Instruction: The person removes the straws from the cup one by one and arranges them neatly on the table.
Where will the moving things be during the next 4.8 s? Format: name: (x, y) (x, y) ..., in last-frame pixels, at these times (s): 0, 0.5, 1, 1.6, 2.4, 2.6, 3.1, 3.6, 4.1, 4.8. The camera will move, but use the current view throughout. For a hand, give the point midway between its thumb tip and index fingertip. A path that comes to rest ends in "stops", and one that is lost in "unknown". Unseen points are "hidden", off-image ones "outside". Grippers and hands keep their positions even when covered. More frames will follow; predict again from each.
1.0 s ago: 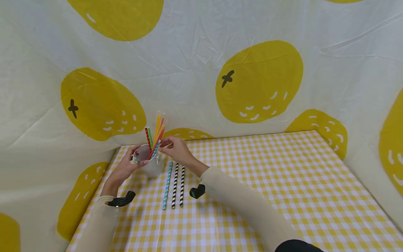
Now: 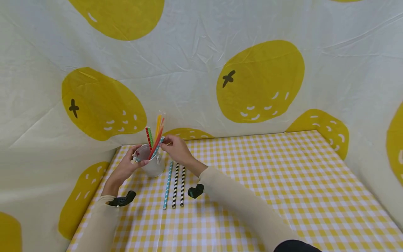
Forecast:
blue patterned paper straw: (156, 150) (158, 147) (162, 143) (170, 137) (188, 155) (190, 161) (192, 174) (193, 183) stops
right hand: (163, 145) (167, 139) (174, 130) (184, 123) (194, 139) (195, 143) (195, 154) (198, 166) (196, 164) (193, 157)

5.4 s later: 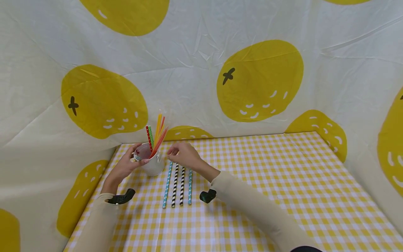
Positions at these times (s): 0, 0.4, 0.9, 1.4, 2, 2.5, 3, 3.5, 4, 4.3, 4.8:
blue patterned paper straw: (138, 158) (138, 158) (138, 158) (138, 160) (138, 160) (138, 156) (145, 150) (156, 145) (175, 152) (187, 158) (199, 172)
right hand: (170, 157) (154, 157) (142, 159) (139, 161) (138, 161) (141, 154) (147, 143) (159, 135) (177, 138) (190, 141) (202, 155)

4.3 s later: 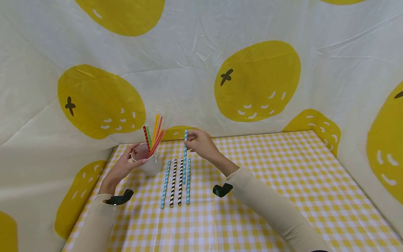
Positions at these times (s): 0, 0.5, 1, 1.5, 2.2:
blue patterned paper straw: (185, 157) (197, 172) (198, 179) (196, 180) (195, 180)
right hand: (188, 140) (200, 155) (202, 163) (200, 164) (200, 159)

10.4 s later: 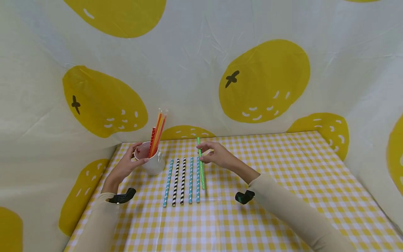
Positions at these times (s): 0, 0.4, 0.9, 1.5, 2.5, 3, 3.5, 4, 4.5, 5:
green paper straw: (201, 165) (205, 172) (206, 176) (206, 179) (206, 181) (204, 184) stops
right hand: (202, 154) (206, 161) (207, 166) (206, 169) (206, 170) (207, 167) (200, 158) (179, 149) (165, 139) (157, 134)

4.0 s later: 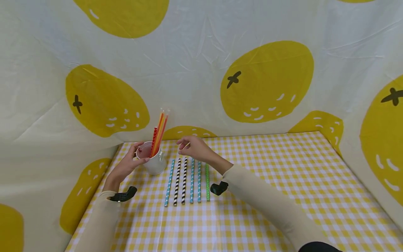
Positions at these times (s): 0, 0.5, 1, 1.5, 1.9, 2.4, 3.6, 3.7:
right hand: (181, 149) (167, 139) (159, 134) (155, 133) (155, 134) (154, 138) (158, 134) (160, 132)

